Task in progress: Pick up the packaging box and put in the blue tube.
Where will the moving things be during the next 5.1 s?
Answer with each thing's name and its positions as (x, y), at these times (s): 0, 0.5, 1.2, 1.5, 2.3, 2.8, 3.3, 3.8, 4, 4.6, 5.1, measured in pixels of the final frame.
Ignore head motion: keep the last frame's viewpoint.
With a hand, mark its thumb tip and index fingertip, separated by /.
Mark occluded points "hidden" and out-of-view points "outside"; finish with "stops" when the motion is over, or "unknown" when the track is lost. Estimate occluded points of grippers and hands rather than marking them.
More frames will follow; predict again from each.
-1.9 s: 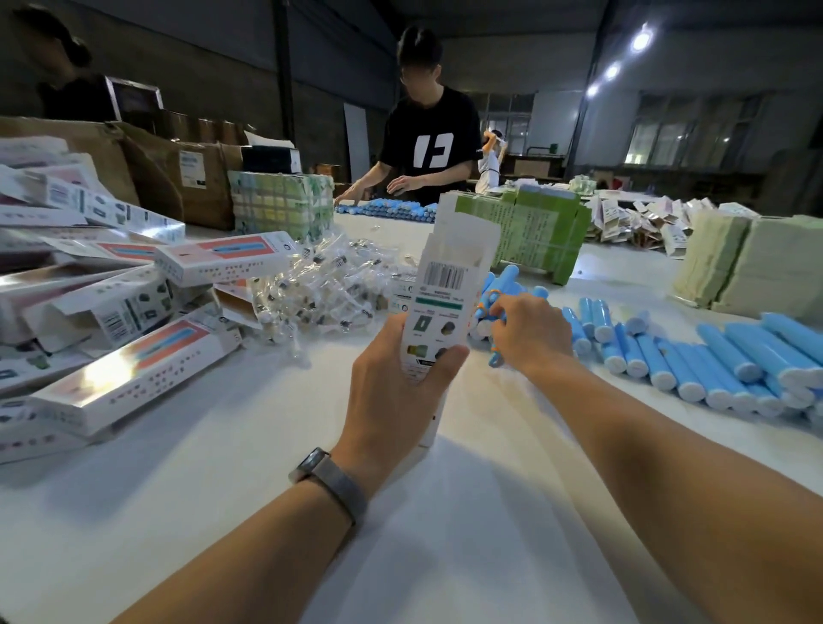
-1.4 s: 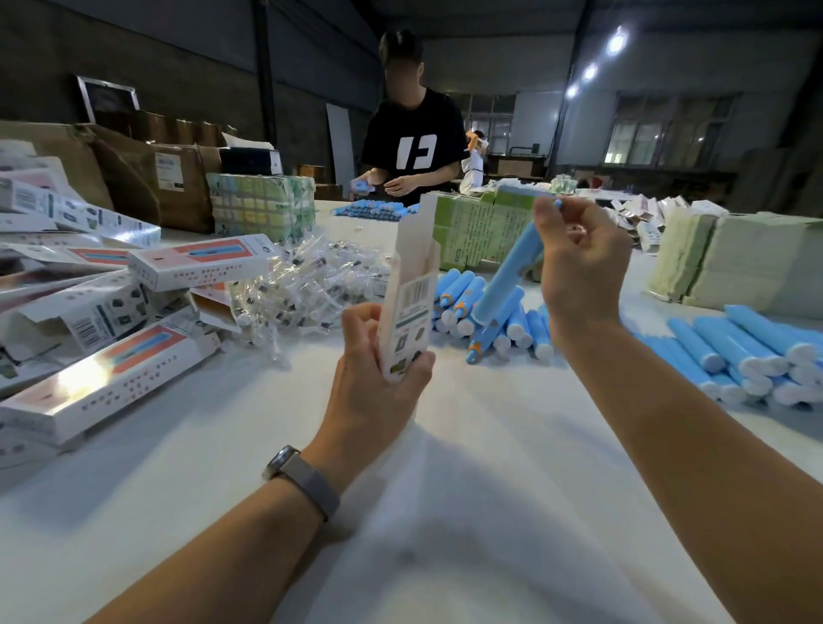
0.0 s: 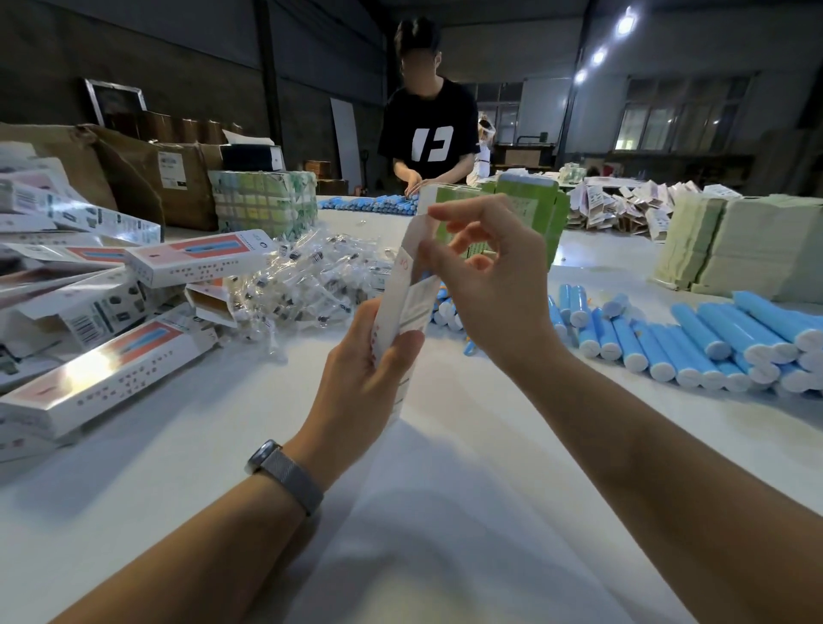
white and pink packaging box: (405, 315) (346, 310) (316, 298) (319, 297) (375, 309) (382, 312) (388, 365) (393, 366) (395, 369) (394, 374) (395, 378)
blue tube: hidden (346, 306) (329, 299) (322, 296) hidden hidden hidden hidden hidden hidden hidden
small part in clear wrapper: hidden hidden hidden hidden (416, 222) (389, 281) hidden hidden hidden hidden hidden
left hand: (413, 325)/(411, 309) (345, 333)/(337, 289) (310, 318)/(301, 276) (319, 316)/(308, 277) (393, 338)/(366, 299) (411, 342)/(375, 292) (365, 288)/(383, 287) (377, 292)/(375, 262) (380, 296)/(382, 268) (378, 295)/(383, 279) (381, 299)/(363, 256)
right hand: (423, 239)/(431, 214) (389, 279)/(367, 258) (290, 346)/(286, 327) (300, 346)/(303, 341) (392, 259)/(431, 190) (389, 273)/(404, 281) (391, 283)/(398, 227) (400, 288)/(407, 245) (403, 291)/(397, 271) (399, 293)/(412, 278) (403, 291)/(412, 216)

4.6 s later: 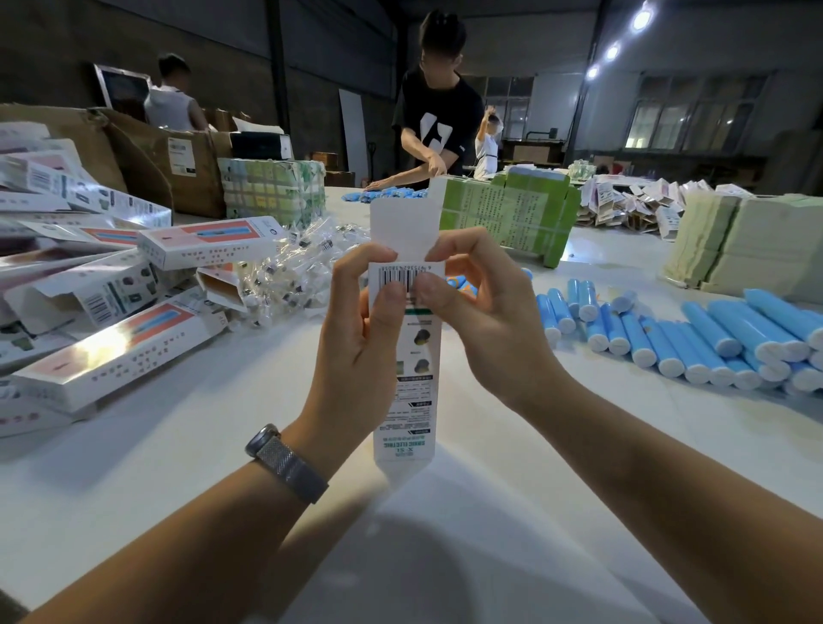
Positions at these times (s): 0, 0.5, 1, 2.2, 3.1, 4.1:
left hand: (393, 278)/(398, 263) (396, 283)/(379, 239) (393, 283)/(392, 254) (457, 327)/(397, 222) (409, 286)/(392, 258) (401, 314)/(401, 257)
right hand: (414, 277)/(428, 262) (419, 275)/(430, 199) (424, 259)/(397, 256) (407, 234)/(422, 250) (424, 258)/(399, 235) (394, 295)/(405, 258)

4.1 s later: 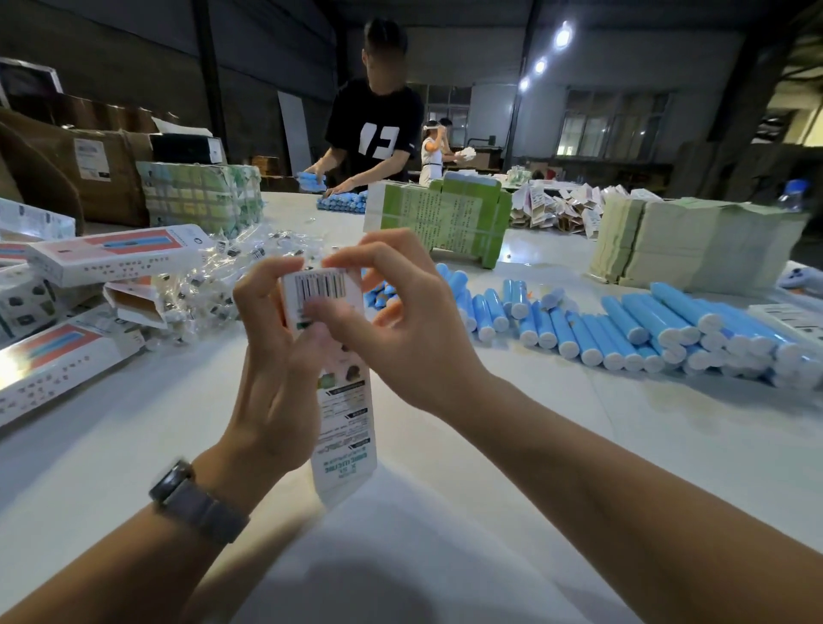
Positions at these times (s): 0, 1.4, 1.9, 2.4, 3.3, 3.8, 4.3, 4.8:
white and pink packaging box: (334, 380) outside hidden hidden hidden hidden hidden hidden
white and pink packaging box: (62, 360) (62, 360) (62, 360) (7, 381) (381, 286) (355, 311) (364, 305) (367, 303)
blue tube: hidden hidden (442, 304) (442, 304) (446, 295) (436, 268) (461, 204) (386, 286)
right hand: (315, 303)/(326, 265) outside (352, 340)/(345, 344) (342, 362)/(337, 369) (440, 342)/(416, 316) (432, 269)/(436, 260) (493, 152)/(503, 148) (377, 290)/(390, 258)

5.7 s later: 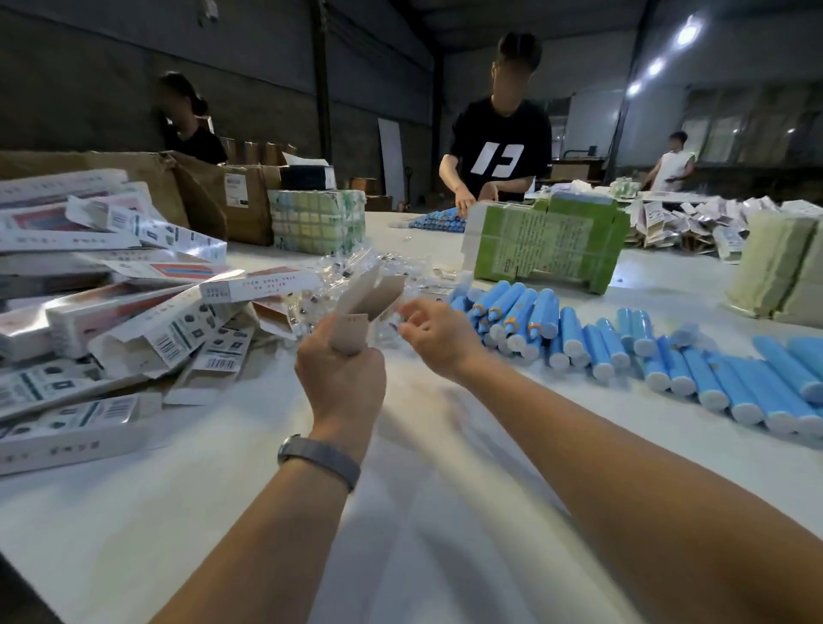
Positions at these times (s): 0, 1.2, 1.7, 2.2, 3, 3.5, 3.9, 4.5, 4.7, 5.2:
white and pink packaging box: (360, 313) (411, 334) (445, 345) (532, 417) (602, 465) (624, 487) (627, 501) (629, 506) (645, 519) (612, 513)
small part in clear wrapper: (390, 324) (480, 301) (478, 323) hidden hidden hidden hidden hidden hidden hidden
left hand: (370, 353)/(369, 322) (401, 373)/(398, 384) (422, 388)/(434, 392) (490, 432)/(508, 394) (509, 326)/(523, 298) (514, 333)/(520, 297) (514, 334)/(500, 310) (507, 334)/(511, 309) (507, 326)/(517, 303) (592, 405)/(525, 289)
right hand: (402, 323)/(395, 314) (511, 300)/(509, 309) (468, 322)/(470, 308) (507, 324)/(502, 325) (540, 327)/(546, 312) (542, 326)/(579, 250) (545, 341)/(547, 312) (538, 337)/(537, 322) (532, 341)/(535, 331) (528, 325)/(518, 320)

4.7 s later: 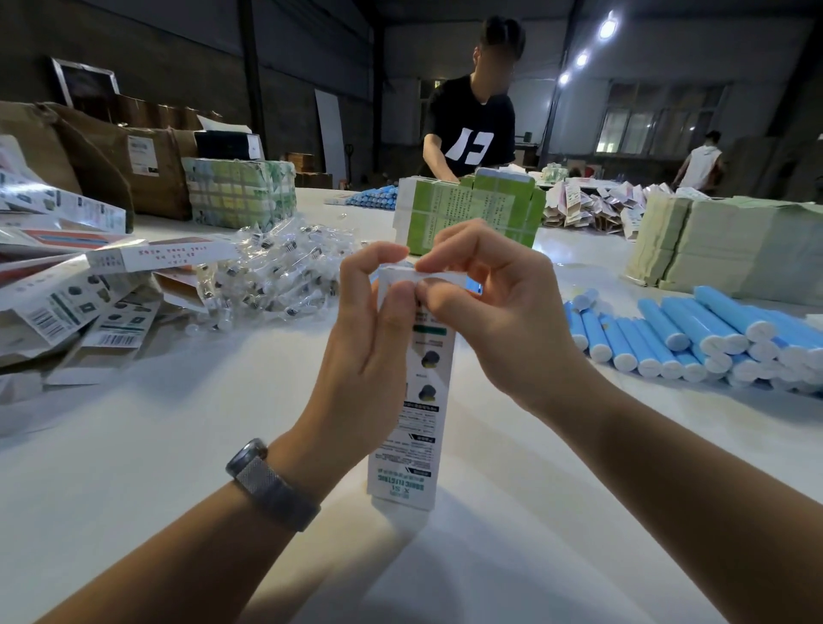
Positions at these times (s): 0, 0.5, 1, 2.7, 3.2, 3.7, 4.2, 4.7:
white and pink packaging box: (162, 255) (162, 255) (162, 255) (162, 255) (162, 255) (162, 255) (162, 255) (195, 241)
left hand: (398, 277)/(408, 255) (474, 347)/(413, 241) (475, 352)/(419, 232) unknown
right hand: (422, 292)/(420, 280) (418, 276)/(407, 271) (426, 249)/(411, 257) unknown

